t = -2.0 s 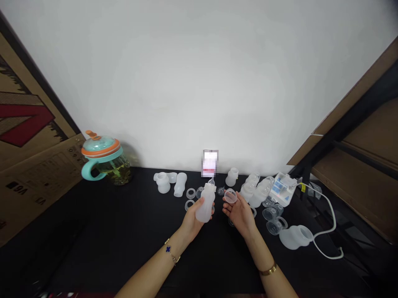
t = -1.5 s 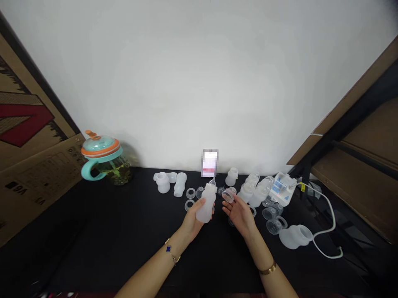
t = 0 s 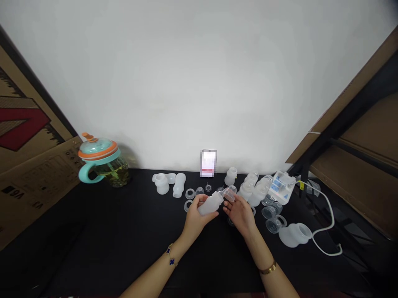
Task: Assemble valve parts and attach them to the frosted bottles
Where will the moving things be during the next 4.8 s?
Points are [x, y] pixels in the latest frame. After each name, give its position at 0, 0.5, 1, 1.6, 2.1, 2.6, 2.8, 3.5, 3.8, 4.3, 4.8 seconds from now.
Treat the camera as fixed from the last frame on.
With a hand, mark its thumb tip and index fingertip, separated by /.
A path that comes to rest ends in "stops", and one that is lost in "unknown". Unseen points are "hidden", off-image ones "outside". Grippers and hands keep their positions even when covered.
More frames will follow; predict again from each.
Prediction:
right hand: [233, 194]/[230, 191] [234, 193]/[231, 191] [233, 193]/[230, 191] [228, 197]/[227, 193] [226, 199]/[224, 194] [227, 198]/[224, 193] [227, 197]/[224, 193] [230, 195]/[226, 193] [231, 194]/[228, 193] [229, 196]/[226, 193] [228, 196]/[225, 193]

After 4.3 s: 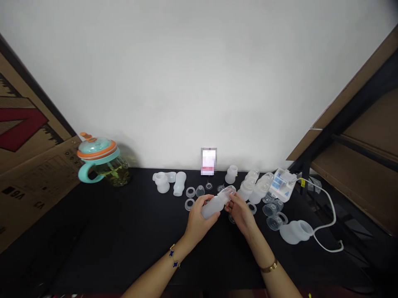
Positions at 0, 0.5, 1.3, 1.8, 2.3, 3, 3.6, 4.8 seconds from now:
frosted baby bottle with nipple: [213, 207] [214, 207] [215, 207] [214, 207] [214, 207] [214, 207] [218, 210] [219, 213]
left hand: [216, 212]/[214, 198] [215, 212]/[214, 199] [214, 210]/[216, 199] [214, 210]/[215, 199] [215, 211]/[214, 199] [216, 212]/[214, 199] [217, 207]/[219, 199] [223, 216]/[220, 200]

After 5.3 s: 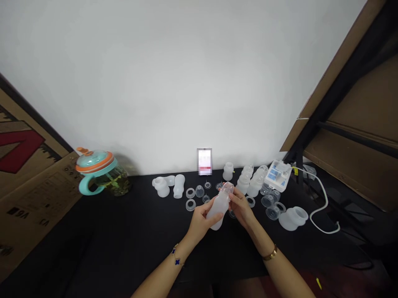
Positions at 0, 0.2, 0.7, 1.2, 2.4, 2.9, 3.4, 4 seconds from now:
frosted baby bottle with nipple: [218, 209] [218, 212] [212, 209] [211, 207] [209, 209] stops
clear bottle cap: [227, 190] [225, 190] [213, 186] stops
left hand: [223, 213]/[220, 197] [224, 215]/[218, 194] [217, 208]/[205, 184] [220, 212]/[207, 184] [216, 208]/[203, 184] [217, 209]/[205, 184] [216, 208]/[201, 184] [216, 209]/[202, 186]
right hand: [228, 193]/[223, 184] [226, 194]/[220, 184] [215, 206]/[218, 182] [208, 229]/[218, 183] [206, 235]/[215, 188] stops

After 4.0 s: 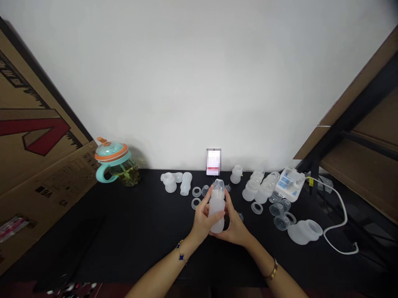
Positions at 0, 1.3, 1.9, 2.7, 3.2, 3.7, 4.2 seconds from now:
left hand: [224, 211]/[209, 186] [224, 214]/[213, 192] [224, 214]/[213, 193] [214, 199]/[213, 187] [215, 199]/[211, 184] [218, 205]/[213, 183] [218, 204]/[212, 182]
right hand: [210, 233]/[225, 189] [214, 235]/[224, 192] [215, 235]/[224, 194] [213, 226]/[225, 189] [214, 222]/[226, 187] stops

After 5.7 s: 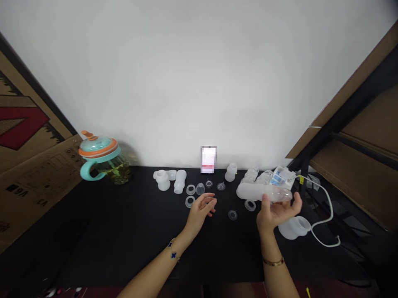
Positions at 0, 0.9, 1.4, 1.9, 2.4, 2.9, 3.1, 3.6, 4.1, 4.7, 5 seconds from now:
frosted baby bottle with nipple: [257, 192] [244, 194] stops
clear bottle cap: [283, 195] [248, 187] [247, 189] [249, 186] stops
left hand: [216, 200]/[215, 196] [218, 201]/[218, 203] [218, 202]/[218, 204] [219, 202]/[219, 205] [220, 204]/[219, 206] [220, 204]/[220, 207] [220, 204]/[219, 207] [219, 208]/[219, 208] [215, 217]/[215, 221] [214, 216]/[215, 219] [214, 215]/[214, 217]
right hand: [262, 193]/[292, 189] [244, 192]/[248, 182] [243, 193]/[247, 182] [243, 190]/[246, 179] [244, 190]/[247, 178] [243, 189]/[247, 178] [246, 190]/[249, 180] [221, 205]/[218, 203] [220, 220]/[219, 221] [218, 219]/[217, 219] [217, 218]/[216, 219]

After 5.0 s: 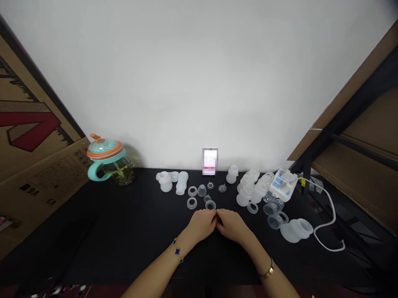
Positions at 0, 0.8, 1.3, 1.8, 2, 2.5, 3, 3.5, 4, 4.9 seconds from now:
clear silicone nipple valve: [234, 217] [234, 217] [233, 216] [226, 202] [218, 205] [213, 202] stops
left hand: [215, 217]/[216, 219] [218, 220]/[216, 220] [219, 222]/[217, 222] [215, 199]/[224, 205] [208, 194]/[221, 200] [198, 190]/[217, 193] [208, 195]/[221, 197] [213, 200]/[221, 200] stops
right hand: [218, 220]/[217, 221] [226, 210]/[224, 209] [237, 217]/[236, 214] [229, 203]/[229, 202] [222, 206]/[221, 206] [218, 206]/[216, 196] [220, 201]/[217, 202] [219, 204]/[216, 202] [220, 203]/[216, 205] [217, 206]/[215, 201]

